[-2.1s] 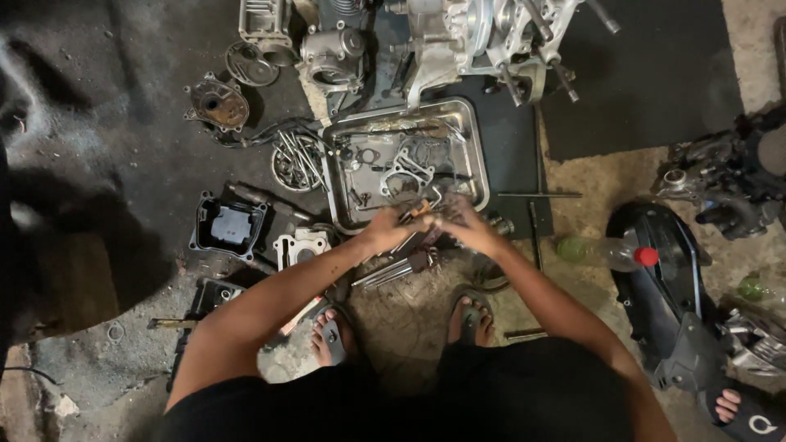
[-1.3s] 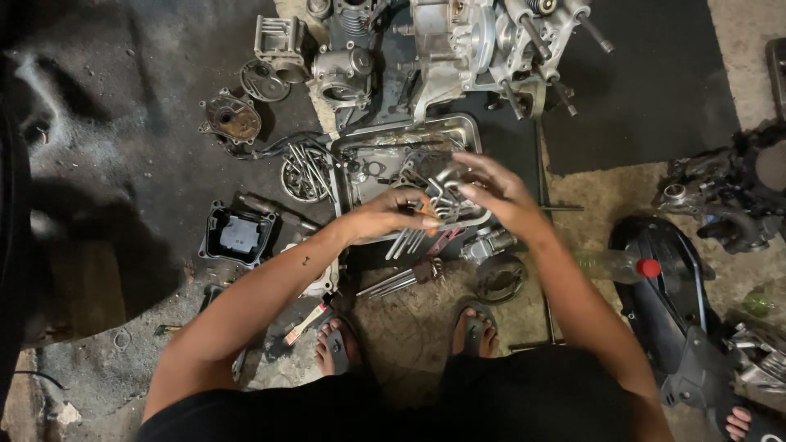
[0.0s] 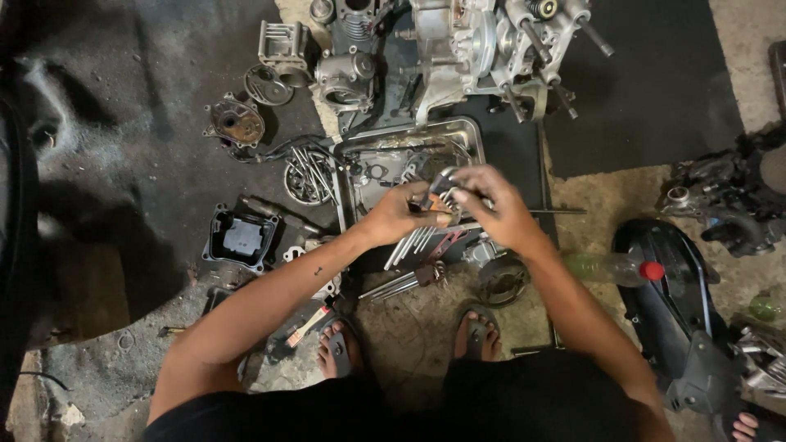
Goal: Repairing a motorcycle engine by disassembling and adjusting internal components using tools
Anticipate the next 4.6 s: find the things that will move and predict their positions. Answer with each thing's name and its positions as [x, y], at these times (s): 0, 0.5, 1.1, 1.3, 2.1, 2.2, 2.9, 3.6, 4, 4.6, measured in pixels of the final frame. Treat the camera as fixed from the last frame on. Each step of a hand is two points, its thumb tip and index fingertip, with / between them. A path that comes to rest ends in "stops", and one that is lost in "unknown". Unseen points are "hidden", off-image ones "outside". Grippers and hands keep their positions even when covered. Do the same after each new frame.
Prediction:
hex key set with orange holder: [432, 207] [433, 216] [421, 258] [419, 259] [423, 240] stops
silver cylinder head with rocker mounts: [523, 44] [523, 44] [523, 44] [523, 44] [523, 44] [523, 44] [543, 9] [526, 13] [529, 15] [532, 30]
left hand: [449, 220]/[439, 210] [448, 235]/[433, 226] [426, 271]/[423, 263] [428, 265]/[420, 259] [433, 233]/[428, 233] [433, 202]/[424, 204] [541, 41]/outside [537, 50]/outside [537, 42]/outside [537, 31]/outside
right hand: [456, 195]/[457, 179] [454, 199]/[448, 185] [433, 260]/[442, 252] [435, 257]/[444, 250] [465, 222]/[473, 226] [496, 180]/[500, 192] outside [585, 38]/outside [582, 33]/outside [578, 21]/outside

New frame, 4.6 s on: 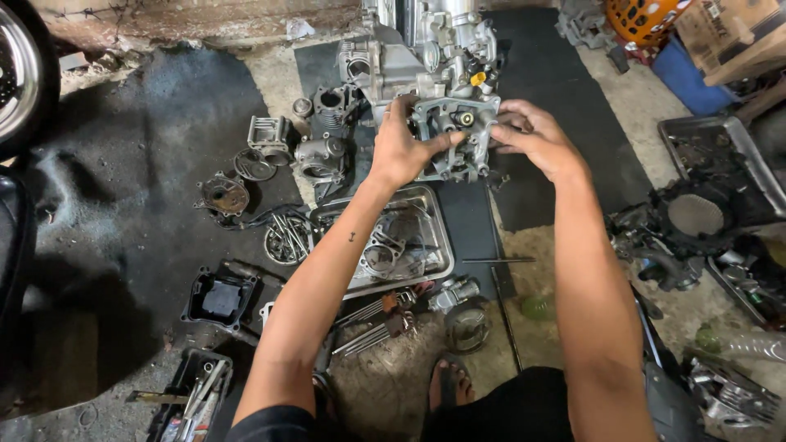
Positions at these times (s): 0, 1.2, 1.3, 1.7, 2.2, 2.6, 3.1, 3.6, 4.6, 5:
silver cylinder head with rocker mounts: [458, 135] [456, 141] [455, 140] [456, 142] [458, 145] [462, 147] stops
left hand: [461, 136]/[417, 100] [459, 141]/[415, 107] [456, 141]/[416, 107] [454, 140]/[415, 107] [455, 141]/[417, 108] [419, 108]/[392, 105] [409, 101]/[403, 116] [458, 163]/[406, 118] [455, 154]/[406, 120] [463, 151]/[410, 117]
right hand: [493, 129]/[499, 106] [492, 134]/[498, 111] [492, 134]/[498, 111] [493, 134]/[501, 112] [490, 135]/[502, 115] [507, 118]/[504, 110] [509, 91]/[503, 115] [490, 142]/[488, 118] [498, 143]/[492, 119] [496, 151]/[490, 125]

